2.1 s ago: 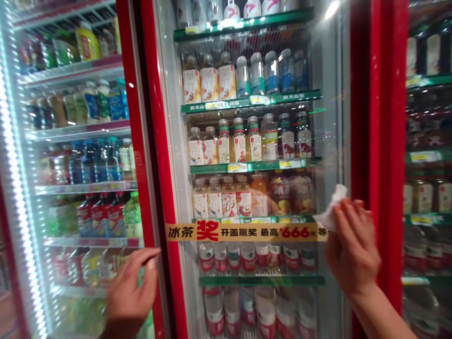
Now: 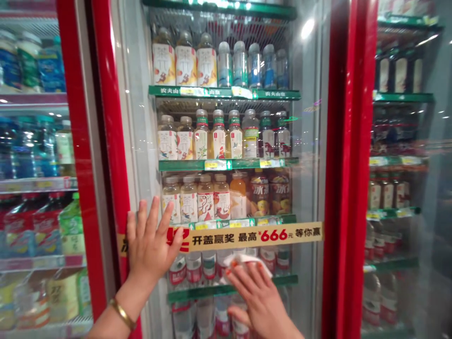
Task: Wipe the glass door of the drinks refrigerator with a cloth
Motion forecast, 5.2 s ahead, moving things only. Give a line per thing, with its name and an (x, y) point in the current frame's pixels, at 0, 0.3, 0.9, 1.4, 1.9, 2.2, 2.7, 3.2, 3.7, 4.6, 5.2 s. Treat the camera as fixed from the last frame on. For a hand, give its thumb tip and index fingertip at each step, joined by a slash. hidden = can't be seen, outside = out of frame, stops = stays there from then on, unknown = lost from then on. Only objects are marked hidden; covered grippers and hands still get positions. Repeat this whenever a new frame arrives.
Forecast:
white wiping cloth: (244, 268) (267, 206) (219, 223) (200, 216) (187, 192) (317, 202) (314, 251) (318, 266) (312, 239) (246, 218) (231, 137)
left hand: (180, 227)/(172, 204) (175, 227)/(172, 204) (172, 246)/(165, 224) (171, 246)/(159, 225) (168, 248)/(153, 226) (171, 246)/(156, 225) (171, 245)/(156, 224) (170, 245)/(157, 225) (169, 246)/(156, 226) (168, 247)/(156, 226) (202, 266)/(192, 241)
right hand: (234, 302)/(230, 268) (244, 235)/(257, 211) (205, 252)/(209, 217) (186, 255)/(189, 211) (177, 214)/(177, 182) (275, 211)/(297, 190) (275, 264)/(291, 244) (279, 276)/(299, 258) (277, 254)/(298, 235) (225, 246)/(227, 220) (196, 172)/(204, 143)

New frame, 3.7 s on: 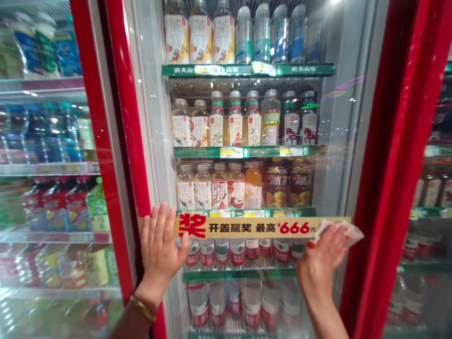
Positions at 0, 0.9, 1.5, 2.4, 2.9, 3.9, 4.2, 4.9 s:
white wiping cloth: (339, 234) (265, 208) (253, 117) (188, 101) (329, 185) (336, 265) (292, 271) (326, 253)
left hand: (186, 231)/(173, 212) (185, 232)/(173, 211) (218, 252)/(208, 228) (215, 251)/(208, 229) (215, 249)/(208, 228) (213, 249)/(208, 229) (214, 249)/(207, 229) (218, 265)/(215, 249)
right hand: (296, 246)/(322, 228) (241, 235)/(244, 208) (213, 157)/(221, 126) (163, 146)/(162, 112) (278, 205)/(296, 179) (294, 272)/(318, 258) (264, 285)/(272, 265) (286, 264)/(310, 248)

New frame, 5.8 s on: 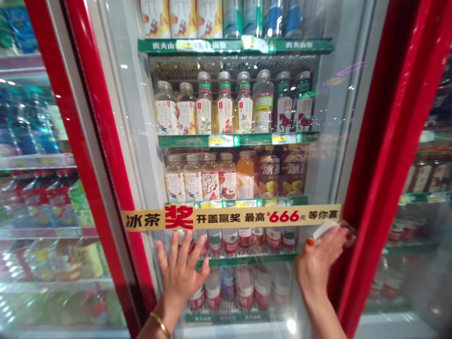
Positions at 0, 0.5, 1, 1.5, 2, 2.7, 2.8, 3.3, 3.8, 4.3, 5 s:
white wiping cloth: (333, 234) (325, 225) (331, 223) (333, 229) (328, 232) (268, 173) (281, 171) (277, 129) (266, 144) (238, 192) (246, 121)
left hand: (208, 256)/(204, 241) (207, 256)/(203, 241) (207, 256)/(203, 241) (207, 256)/(203, 241) (206, 256)/(203, 241) (201, 194)/(203, 168) (200, 172)/(203, 141) (197, 164)/(201, 132) (185, 154)/(183, 117) (184, 162)/(181, 124) (172, 199)/(164, 170)
right hand: (295, 246)/(324, 233) (288, 240)/(305, 220) (291, 238)/(311, 219) (293, 241)/(316, 224) (291, 248)/(307, 229) (257, 196)/(257, 166) (264, 194)/(258, 165) (261, 172)/(252, 135) (248, 186)/(236, 153) (230, 235)/(214, 203) (223, 169)/(226, 124)

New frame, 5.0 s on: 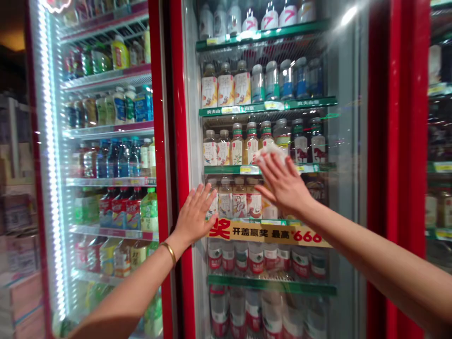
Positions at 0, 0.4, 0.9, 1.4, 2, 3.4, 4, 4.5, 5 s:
white wiping cloth: (272, 160) (237, 178) (235, 166) (225, 143) (227, 160) (301, 287) (355, 277) (355, 278) (351, 275)
left hand: (215, 211)/(215, 190) (217, 212)/(208, 189) (230, 215)/(206, 188) (228, 214)/(208, 188) (222, 211)/(207, 188) (234, 256)/(235, 240) (231, 256)/(234, 241) (245, 267)/(246, 249) (245, 267)/(246, 249)
right hand: (255, 191)/(258, 162) (231, 202)/(223, 175) (230, 185)/(220, 162) (220, 166)/(211, 144) (223, 181)/(217, 160) (286, 297)/(290, 276) (322, 284)/(345, 271) (322, 283)/(346, 272) (319, 283)/(341, 270)

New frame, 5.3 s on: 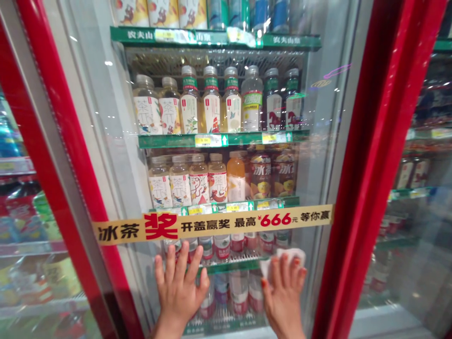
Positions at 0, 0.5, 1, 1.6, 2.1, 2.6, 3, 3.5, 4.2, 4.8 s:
white wiping cloth: (284, 265) (297, 283) (295, 277) (324, 219) (304, 195) (220, 186) (164, 204) (206, 177) (289, 252) (247, 285)
left hand: (204, 265)/(201, 249) (203, 264)/(201, 249) (204, 264)/(200, 249) (204, 264)/(201, 250) (204, 266)/(201, 250) (178, 281)/(159, 269) (176, 288)/(146, 279) (179, 287)/(171, 282) (198, 264)/(194, 252) (198, 265)/(193, 252)
right hand: (263, 277)/(272, 259) (271, 290)/(281, 275) (268, 285)/(279, 267) (288, 237)/(311, 218) (264, 219)/(280, 194) (197, 226)/(189, 199) (154, 244)/(129, 227) (199, 217)/(185, 196) (262, 267)/(277, 249) (235, 299)/(244, 275)

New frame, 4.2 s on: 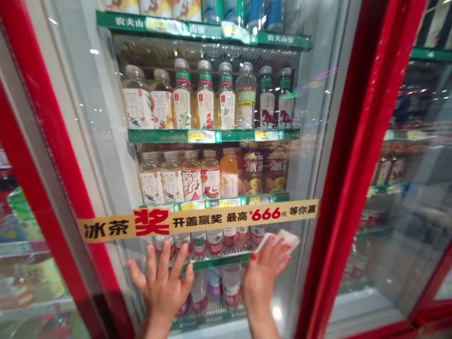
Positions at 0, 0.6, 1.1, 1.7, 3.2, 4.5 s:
white wiping cloth: (278, 245) (239, 277) (232, 256) (244, 234) (116, 181) (285, 211)
left hand: (190, 260)/(186, 247) (191, 261)/(185, 247) (191, 261)/(185, 247) (193, 261)/(185, 248) (168, 249)/(163, 231) (184, 210)/(179, 184)
right hand: (253, 260)/(267, 242) (227, 292)/(236, 269) (223, 281)/(220, 251) (236, 257)/(232, 227) (124, 203)/(87, 191) (257, 231)/(272, 210)

